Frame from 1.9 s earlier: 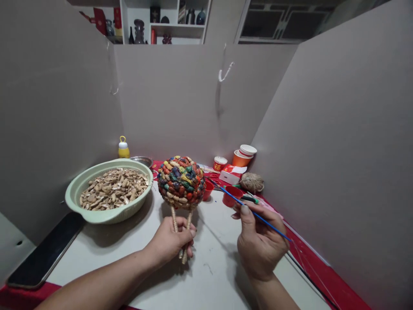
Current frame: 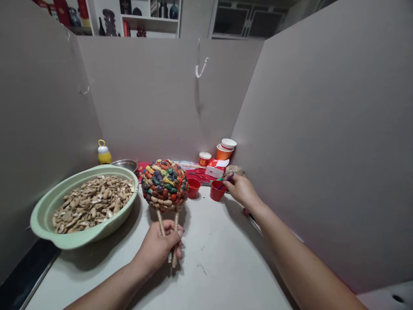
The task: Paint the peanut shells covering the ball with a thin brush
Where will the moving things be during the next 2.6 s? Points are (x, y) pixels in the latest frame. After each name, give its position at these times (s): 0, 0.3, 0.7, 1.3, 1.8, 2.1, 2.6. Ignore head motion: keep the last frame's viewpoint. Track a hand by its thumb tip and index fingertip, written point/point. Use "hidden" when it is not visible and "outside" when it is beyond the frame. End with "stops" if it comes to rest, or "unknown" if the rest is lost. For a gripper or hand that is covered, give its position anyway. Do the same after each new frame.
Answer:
thin blue paintbrush: (233, 176) (241, 179) (253, 185) (243, 195) (212, 232) (207, 235) (203, 237)
left hand: (190, 231)/(182, 234) (189, 232)/(183, 236) (191, 234)/(183, 236) (187, 237)/(181, 239) (188, 233)/(180, 243) (188, 235)/(182, 242) (191, 237)/(184, 244)
right hand: (220, 177)/(223, 175) (232, 176)/(235, 173) (246, 180)/(247, 180) (246, 195)/(248, 197) (210, 236)/(209, 235) (206, 240)/(201, 237) (206, 243)/(198, 238)

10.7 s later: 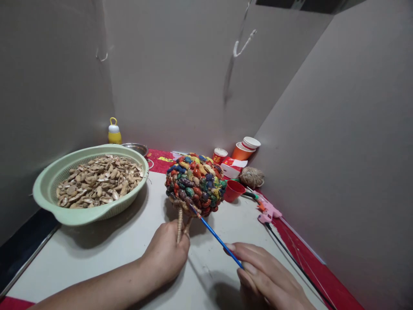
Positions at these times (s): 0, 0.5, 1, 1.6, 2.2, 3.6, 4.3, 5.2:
colorful peanut-shell ball with twine-wrapped legs: (195, 187) (188, 184) (188, 184) (184, 176) (186, 178) (186, 180) (185, 185) (185, 183)
thin blue paintbrush: (231, 252) (229, 249) (230, 251) (293, 189) (254, 183) (284, 197) (236, 236) (232, 237)
left hand: (183, 234)/(184, 241) (187, 229)/(185, 239) (190, 229)/(186, 240) (192, 222)/(185, 233) (194, 223)/(185, 234) (194, 226)/(186, 236) (189, 232)/(187, 240) (191, 231)/(187, 241)
right hand: (240, 270)/(239, 269) (234, 268)/(234, 267) (237, 260)/(236, 266) (285, 184)/(284, 190) (237, 180)/(241, 177) (283, 193)/(281, 196) (238, 244)/(243, 244) (235, 249)/(236, 248)

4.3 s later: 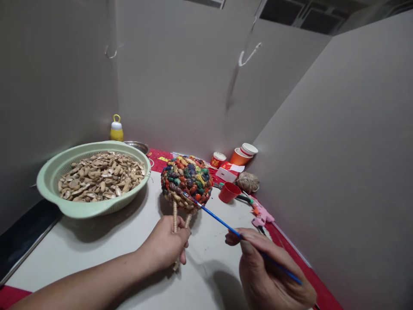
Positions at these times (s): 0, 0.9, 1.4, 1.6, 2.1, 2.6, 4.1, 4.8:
thin blue paintbrush: (236, 233) (231, 235) (237, 246) (235, 249) (236, 248) (234, 250) (233, 250) (239, 248)
left hand: (188, 230)/(187, 237) (190, 228)/(187, 238) (192, 229)/(188, 239) (192, 232)/(188, 243) stops
right hand: (237, 242)/(243, 241) (232, 246)/(235, 245) (241, 259)/(244, 258) (242, 263)/(244, 263) (234, 256)/(237, 258) (234, 263)/(235, 262) (235, 262)/(233, 259) (238, 256)/(236, 255)

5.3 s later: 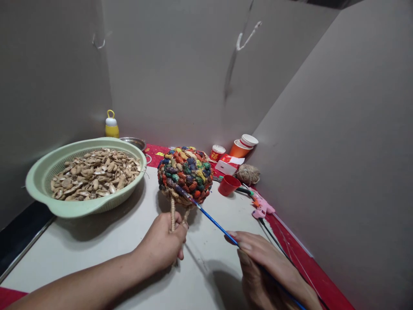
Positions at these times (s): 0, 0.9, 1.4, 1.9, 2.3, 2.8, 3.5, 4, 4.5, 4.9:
right hand: (237, 251)/(237, 249) (237, 252)/(237, 251) (234, 252)/(230, 246) (234, 254)/(227, 248) (239, 258)/(233, 254) (236, 260)/(226, 252) (237, 256)/(230, 253) (234, 249)/(234, 246) (240, 255)/(236, 256) (236, 253)/(232, 251)

